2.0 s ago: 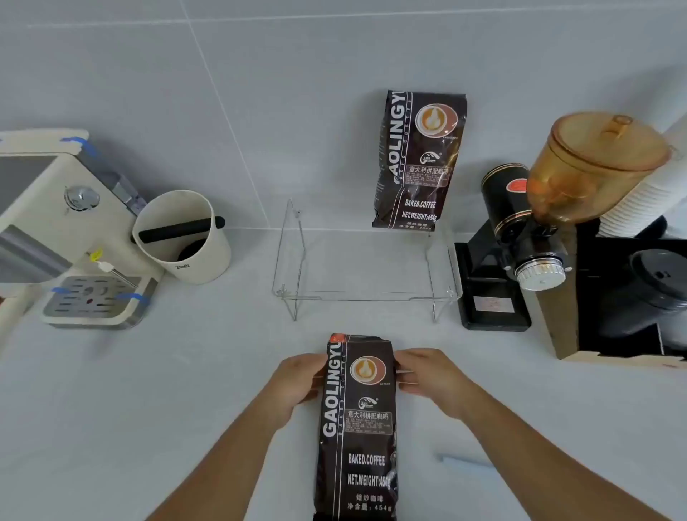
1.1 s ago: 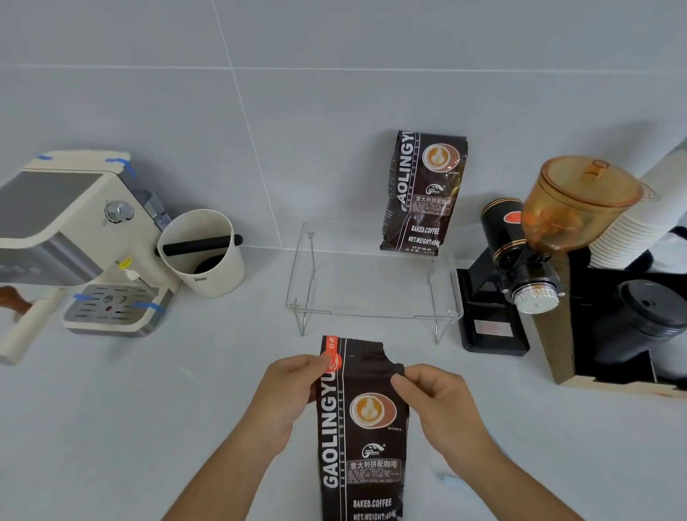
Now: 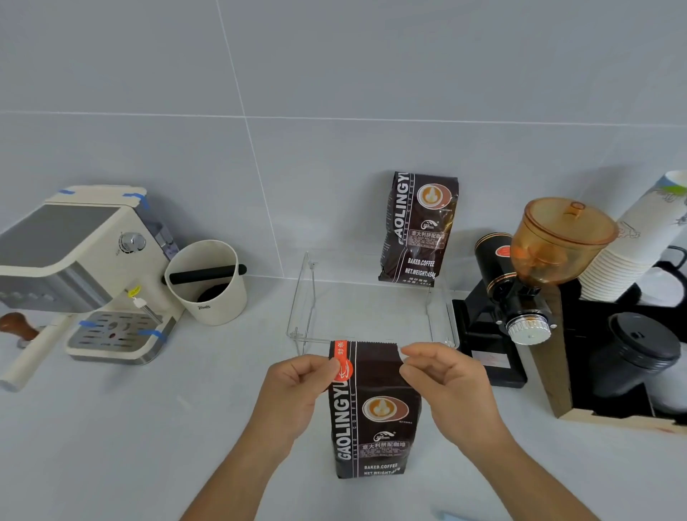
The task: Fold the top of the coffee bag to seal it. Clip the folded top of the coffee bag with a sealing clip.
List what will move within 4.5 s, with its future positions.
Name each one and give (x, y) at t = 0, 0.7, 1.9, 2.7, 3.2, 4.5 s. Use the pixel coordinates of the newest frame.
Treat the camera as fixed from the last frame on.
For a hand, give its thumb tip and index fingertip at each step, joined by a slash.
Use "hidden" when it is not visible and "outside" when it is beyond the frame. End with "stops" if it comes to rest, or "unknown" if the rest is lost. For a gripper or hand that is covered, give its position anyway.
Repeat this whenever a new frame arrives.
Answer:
dark brown coffee bag: (374, 415) (368, 427) (377, 431) (379, 432) (385, 438) (379, 435)
light blue sealing clip: (455, 518) (455, 518) (455, 518) (455, 518) (455, 518) (508, 441)
left hand: (338, 363)/(346, 371) (337, 371)/(342, 372) (347, 403)/(356, 395) (363, 392)/(368, 397) (367, 399)/(369, 399) (337, 408)/(349, 398)
right hand: (402, 372)/(401, 357) (383, 375)/(377, 378) (386, 399)/(377, 388) (409, 394)/(405, 392) (507, 469)/(499, 459) (513, 435)/(506, 433)

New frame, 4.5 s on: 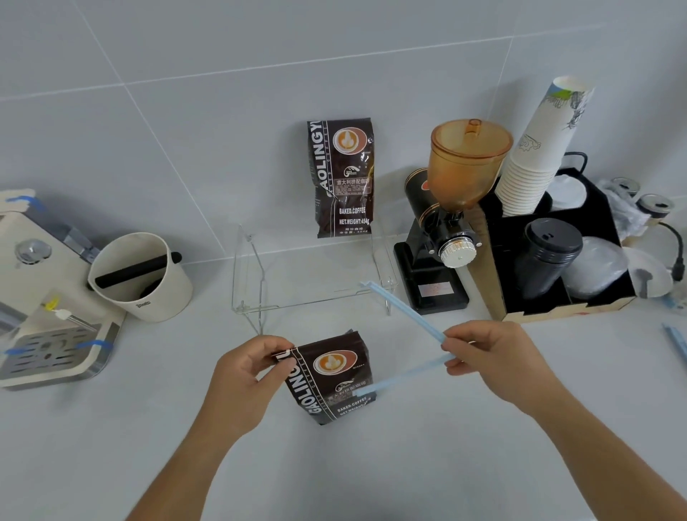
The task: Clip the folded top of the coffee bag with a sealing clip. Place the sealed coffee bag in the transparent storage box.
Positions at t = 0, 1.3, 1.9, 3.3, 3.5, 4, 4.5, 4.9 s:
light blue sealing clip: (419, 344) (314, 345) (312, 340) (309, 343) (312, 342) (312, 344) (313, 334) (315, 336)
left hand: (288, 364)/(296, 351) (294, 356)/(294, 342) (287, 370)/(274, 322) (276, 362)/(246, 366) (272, 363)/(244, 372) (275, 361)/(252, 374) (290, 377)/(288, 349) (309, 394)/(295, 362)
right hand: (449, 346)/(442, 345) (357, 346)/(347, 329) (356, 341)/(348, 329) (354, 337)/(347, 327) (354, 337)/(348, 329) (356, 342)/(348, 329) (361, 358)/(348, 329) (360, 366)/(349, 347)

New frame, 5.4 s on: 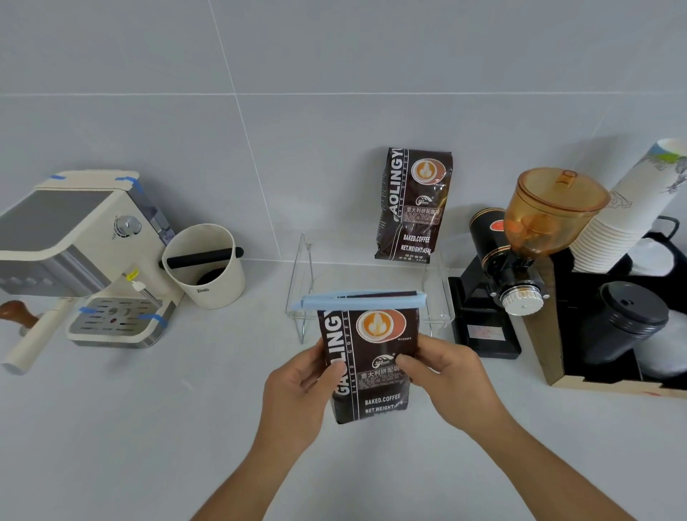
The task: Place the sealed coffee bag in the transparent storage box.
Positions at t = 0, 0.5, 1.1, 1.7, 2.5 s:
dark brown coffee bag: (369, 358) (348, 254) (331, 193) (330, 204) (335, 201)
light blue sealing clip: (361, 302) (338, 187) (321, 138) (320, 161) (328, 146)
left hand: (339, 369)/(337, 342) (313, 263)/(320, 239) (304, 194)/(309, 177) (309, 202)/(317, 190) (315, 197)/(319, 183)
right hand: (401, 359)/(390, 338) (381, 254)/(375, 237) (360, 193)/(344, 178) (354, 208)/(345, 187) (354, 196)/(345, 185)

